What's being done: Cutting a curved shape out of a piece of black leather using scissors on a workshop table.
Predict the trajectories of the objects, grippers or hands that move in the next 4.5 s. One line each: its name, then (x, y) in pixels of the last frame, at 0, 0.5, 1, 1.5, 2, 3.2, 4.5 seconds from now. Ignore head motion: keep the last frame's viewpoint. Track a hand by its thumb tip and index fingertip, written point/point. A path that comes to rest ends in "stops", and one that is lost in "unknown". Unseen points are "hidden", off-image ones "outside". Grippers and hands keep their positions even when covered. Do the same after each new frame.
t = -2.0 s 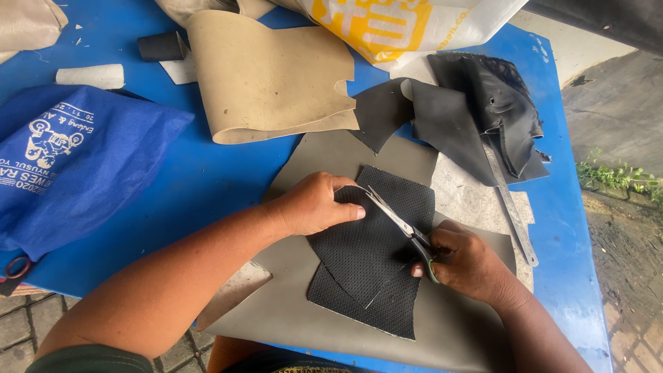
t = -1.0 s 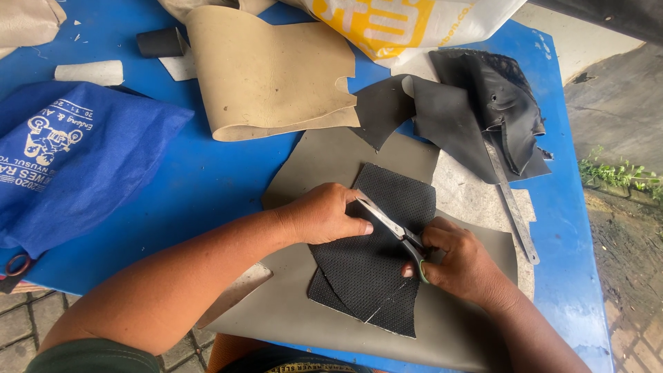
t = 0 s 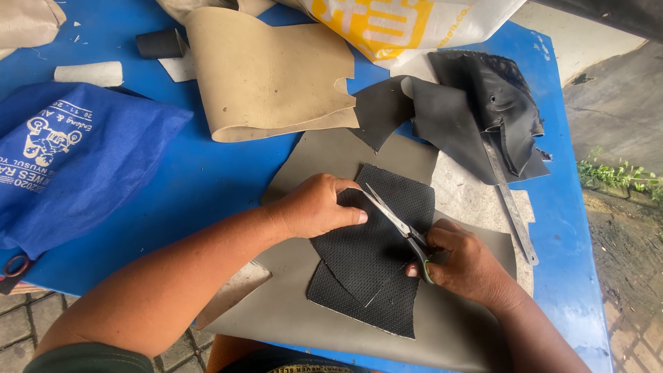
scissors with black and green handles: (406, 230) (403, 228) (426, 221) (430, 218) (435, 221) (431, 230) (411, 232)
black perforated leather piece: (362, 247) (362, 255) (349, 246) (338, 252) (345, 212) (345, 219) (342, 255)
left hand: (362, 213)/(367, 205) (365, 223)/(371, 212) (347, 207)/(349, 193) (349, 221)/(364, 211) (341, 181)/(356, 171) (343, 190)/(354, 183) (371, 215)/(366, 222)
right hand: (406, 271)/(430, 256) (406, 262)/(429, 254) (425, 258)/(442, 249) (427, 257)/(449, 245) (436, 265)/(461, 259) (437, 268)/(467, 264) (410, 273)/(442, 263)

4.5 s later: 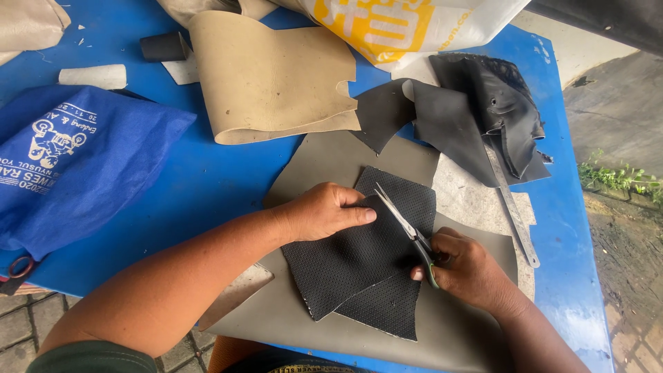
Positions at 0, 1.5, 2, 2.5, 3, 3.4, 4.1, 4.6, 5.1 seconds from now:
scissors with black and green handles: (412, 233) (431, 235) (435, 238) (429, 236) (421, 236) (416, 239) (412, 240) (423, 228) (431, 224)
black perforated leather piece: (344, 256) (345, 223) (346, 224) (350, 235) (349, 241) (347, 250) (344, 259) (347, 252) (356, 163)
left hand: (373, 216)/(368, 223) (351, 191)/(362, 185) (351, 190)/(361, 186) (356, 200)/(364, 196) (358, 206)/(367, 201) (363, 214)/(367, 211) (365, 223)/(354, 225) (364, 220)/(370, 209) (324, 141)/(326, 127)
right hand: (411, 274)/(443, 264) (439, 272)/(469, 266) (443, 282)/(464, 269) (435, 275)/(469, 269) (429, 274)/(452, 273) (420, 278)/(455, 270) (414, 279)/(452, 270) (421, 268)/(449, 266) (422, 262)/(443, 253)

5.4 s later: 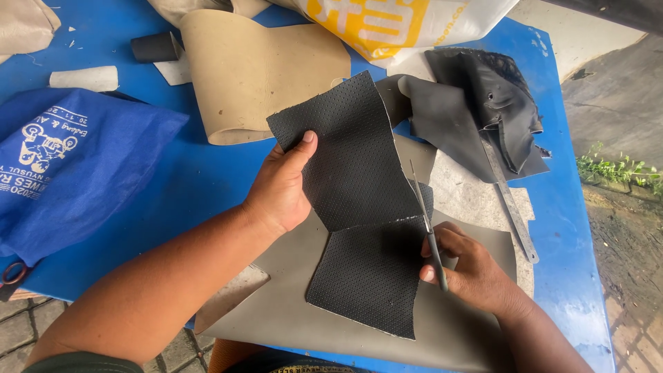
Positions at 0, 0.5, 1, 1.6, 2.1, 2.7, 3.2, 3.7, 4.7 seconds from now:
scissors with black and green handles: (428, 226) (428, 222) (432, 215) (424, 219) (426, 218) (427, 216) (431, 212) (441, 220) (423, 258)
black perforated leather piece: (350, 155) (344, 152) (350, 160) (366, 179) (369, 182) (374, 196) (377, 208) (388, 223) (393, 256)
left hand: (311, 135)/(315, 121) (309, 133)/(310, 121) (325, 137)/(329, 130) (345, 161)/(348, 153) (362, 178)/(366, 165) (364, 187)/(368, 177) (366, 201)/(375, 185) (367, 171)/(394, 191) (396, 270)/(428, 226)
right hand: (422, 273)/(424, 260) (423, 267)/(430, 258) (420, 258)/(435, 252) (415, 259)/(425, 257) (414, 259)/(423, 259) (413, 257)/(420, 257) (418, 255)/(429, 258) (426, 244)/(438, 216) (426, 254)/(429, 234)

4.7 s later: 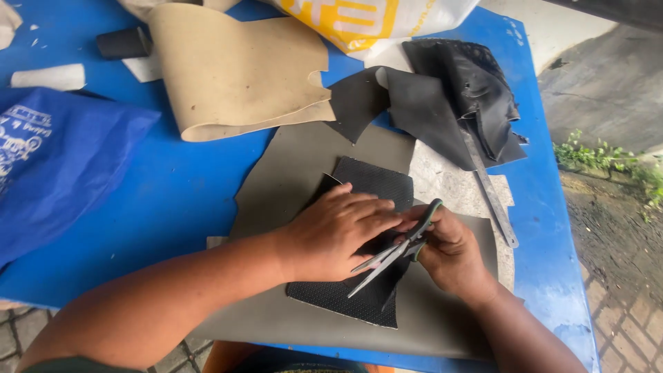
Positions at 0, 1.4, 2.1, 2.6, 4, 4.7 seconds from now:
scissors with black and green handles: (402, 248) (412, 229) (398, 223) (392, 226) (382, 227) (389, 220)
black perforated leather piece: (371, 247) (324, 236) (323, 244) (320, 250) (317, 260) (318, 262)
left hand: (375, 260)/(404, 215) (343, 198)/(347, 198) (347, 204)/(355, 200) (351, 209)/(343, 215) (354, 216)/(359, 212) (354, 221)/(359, 218)
right hand: (405, 244)/(407, 223) (419, 267)/(438, 253) (409, 256)/(443, 249) (402, 259)/(437, 252) (386, 266)/(416, 252) (392, 257)/(424, 252)

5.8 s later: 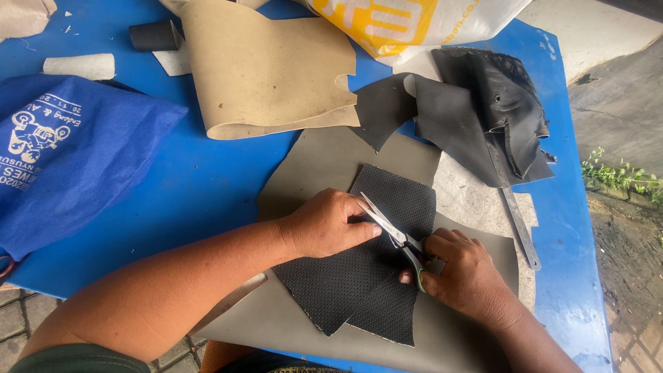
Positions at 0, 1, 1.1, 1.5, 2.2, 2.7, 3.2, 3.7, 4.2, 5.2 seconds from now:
scissors with black and green handles: (400, 237) (429, 240) (428, 241) (422, 238) (412, 237) (403, 235) (399, 234) (402, 235) (431, 225) (444, 216)
black perforated leather piece: (336, 274) (335, 246) (335, 246) (335, 248) (336, 260) (332, 265) (330, 269) (333, 270) (351, 245) (389, 209)
left hand: (376, 229)/(381, 225) (355, 208)/(363, 197) (355, 206)/(359, 201) (357, 211)/(364, 197) (373, 216)/(376, 206) (377, 225)/(380, 215) (377, 232)/(380, 220) (369, 221)/(373, 221) (371, 202)/(374, 202) (384, 229)/(388, 201)
right hand: (400, 278)/(433, 264) (442, 280)/(464, 269) (442, 279)/(467, 271) (433, 275)/(452, 268) (423, 277)/(445, 266) (411, 274)/(436, 264) (409, 270)/(433, 264) (407, 271)/(432, 264) (422, 267)/(443, 249) (429, 244)/(438, 217)

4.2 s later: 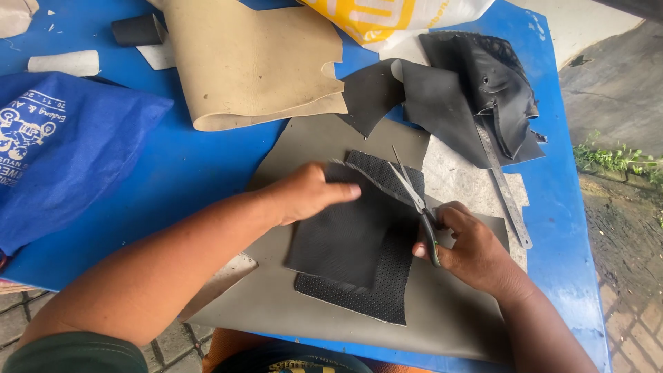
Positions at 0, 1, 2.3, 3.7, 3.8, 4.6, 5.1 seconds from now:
scissors with black and green handles: (422, 207) (434, 198) (425, 208) (423, 210) (421, 210) (423, 205) (424, 203)
black perforated leather piece: (342, 230) (378, 193) (344, 138) (358, 163) (360, 169) (369, 181) (376, 193)
left hand: (360, 187)/(363, 187) (373, 211)/(376, 185) (328, 156)/(328, 117) (340, 178)/(344, 145) (341, 182)/(346, 156) (348, 194)/(357, 171) (354, 200)/(368, 177)
right hand: (413, 249)/(434, 231) (420, 226)/(428, 200) (420, 256)/(435, 260) (417, 251)/(435, 255) (417, 253)/(436, 255) (417, 249)/(430, 252) (417, 248)/(409, 244)

